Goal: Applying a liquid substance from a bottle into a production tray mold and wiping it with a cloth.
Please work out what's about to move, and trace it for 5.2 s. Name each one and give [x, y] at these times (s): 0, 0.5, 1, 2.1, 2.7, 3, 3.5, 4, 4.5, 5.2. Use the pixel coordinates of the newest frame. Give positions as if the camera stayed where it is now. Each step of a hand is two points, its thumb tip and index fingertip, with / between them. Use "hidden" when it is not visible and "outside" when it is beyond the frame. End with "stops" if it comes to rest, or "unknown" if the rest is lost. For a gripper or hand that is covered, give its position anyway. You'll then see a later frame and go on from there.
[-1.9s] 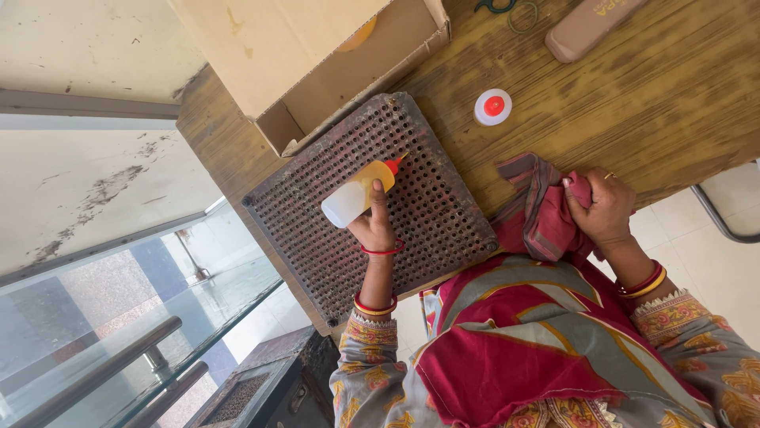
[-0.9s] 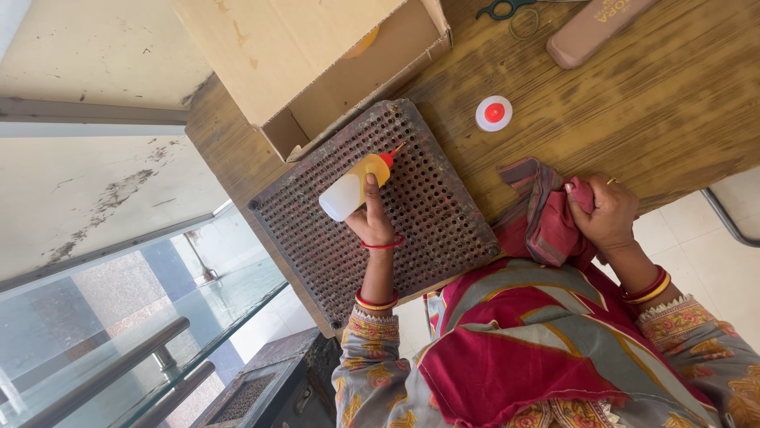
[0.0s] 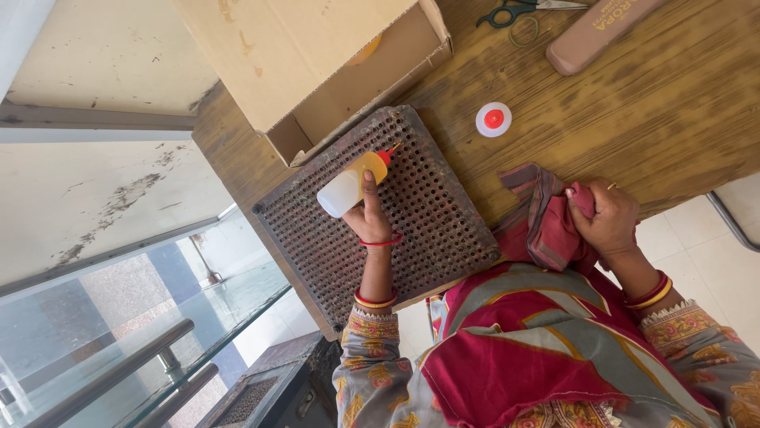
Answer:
translucent squeeze bottle with red nozzle: [353, 184] [347, 177] [346, 170] [343, 165] [339, 167] [340, 174] [340, 176] [344, 180] [348, 185] [350, 192]
left hand: [366, 176]/[358, 168] [360, 168]/[352, 162] [359, 159]/[351, 153] [356, 157]/[348, 150] [350, 159]/[342, 153] [351, 166]/[342, 160] [355, 167]/[345, 160] [356, 173]/[348, 165] [360, 178]/[353, 172] [363, 184]/[355, 177]

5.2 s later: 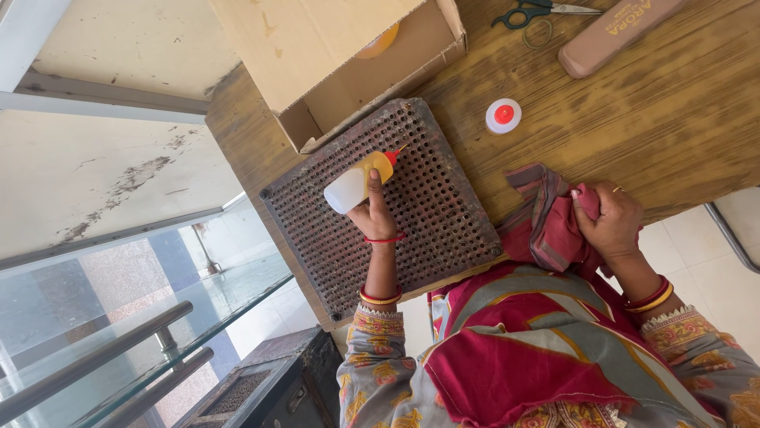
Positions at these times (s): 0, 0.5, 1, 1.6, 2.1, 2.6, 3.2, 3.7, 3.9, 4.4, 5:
translucent squeeze bottle with red nozzle: [359, 182] [360, 190] [364, 190] [365, 196] [369, 202] [371, 207] [374, 210] [380, 209] [378, 215] [383, 214] [385, 219]
left hand: [372, 175]/[364, 168] [374, 183]/[365, 176] [378, 184]/[368, 177] [378, 189]/[370, 180] [382, 195]/[374, 186] [384, 201]/[375, 191] [391, 204]/[380, 193] [393, 206]/[386, 196] [397, 208]/[386, 198] [398, 210]/[389, 200] [400, 215]/[391, 206]

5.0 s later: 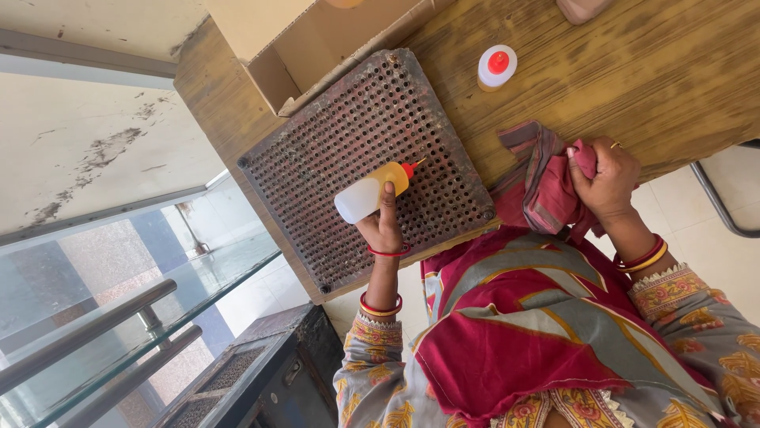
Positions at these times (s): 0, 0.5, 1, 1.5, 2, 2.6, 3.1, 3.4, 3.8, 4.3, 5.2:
translucent squeeze bottle with red nozzle: [372, 191] [375, 198] [376, 203] [379, 205] [382, 210] [387, 216] [390, 217] [388, 221] [392, 222] [394, 225] [399, 230]
left hand: [387, 187]/[377, 178] [391, 194]/[381, 187] [394, 198]/[383, 186] [395, 201]/[387, 195] [398, 206]/[391, 200] [405, 215]/[395, 207] [406, 215]/[399, 208] [404, 219]/[394, 212] [409, 220]/[398, 213] [410, 224]/[401, 217] [418, 229]/[408, 220]

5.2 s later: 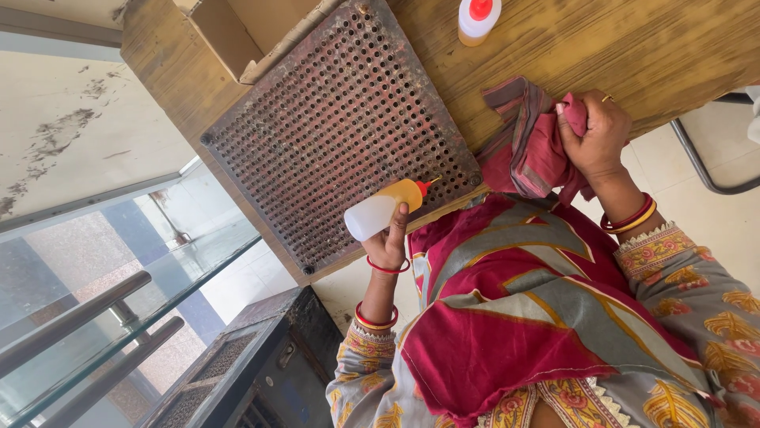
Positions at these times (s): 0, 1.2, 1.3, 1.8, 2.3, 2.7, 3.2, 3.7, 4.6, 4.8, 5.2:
translucent squeeze bottle with red nozzle: [384, 209] [388, 215] [388, 215] [380, 220] [380, 218] [375, 216] [373, 214] [373, 211] [368, 204] stops
left hand: [403, 207]/[393, 198] [406, 217]/[396, 204] [407, 217]/[399, 205] [401, 221]/[393, 208] [399, 220]/[392, 211] [393, 217]/[385, 206] [397, 212]/[387, 200] [391, 210]/[381, 201] [388, 201]/[377, 193] stops

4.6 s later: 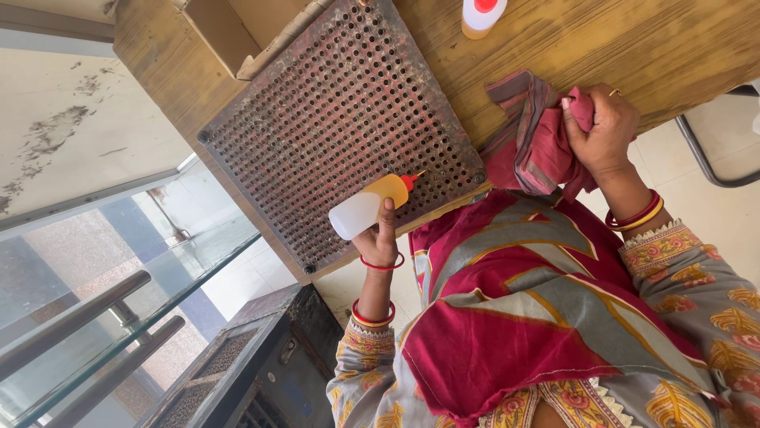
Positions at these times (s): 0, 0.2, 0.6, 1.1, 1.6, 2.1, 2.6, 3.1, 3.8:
translucent squeeze bottle with red nozzle: [369, 206] [365, 205] [368, 202] [361, 200] [357, 196] [358, 194] [353, 189] [350, 184] [344, 177]
left hand: [390, 202]/[379, 194] [382, 200]/[374, 190] [386, 199]/[377, 191] [377, 195]/[371, 186] [374, 190]/[367, 179] [376, 190]/[364, 178] [368, 184]/[361, 172] [366, 178]/[357, 168] [358, 172]/[354, 165]

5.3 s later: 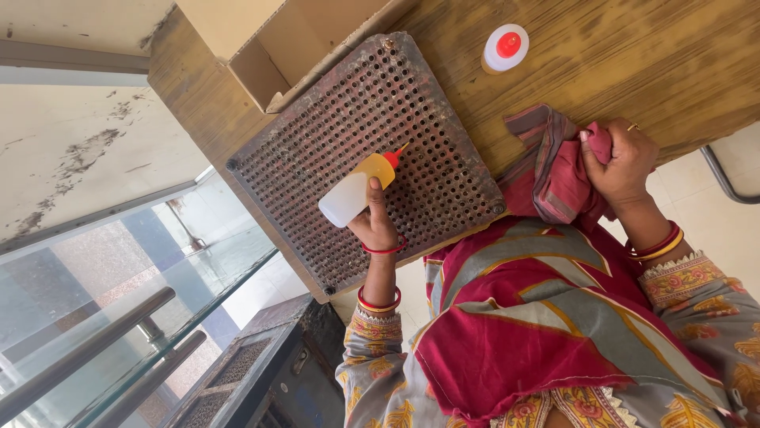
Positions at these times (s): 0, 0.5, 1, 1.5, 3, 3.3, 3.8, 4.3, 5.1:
translucent squeeze bottle with red nozzle: [357, 189] [357, 189] [352, 182] [348, 177] [336, 161] [338, 159] [331, 152] [328, 149] [322, 141]
left hand: [372, 183]/[361, 169] [375, 181]/[365, 169] [366, 175]/[361, 166] [361, 170]/[354, 160] [348, 154]/[344, 146] [349, 151]/[345, 143] [342, 145]/[338, 133] [340, 141]/[335, 134] [332, 131]/[330, 125]

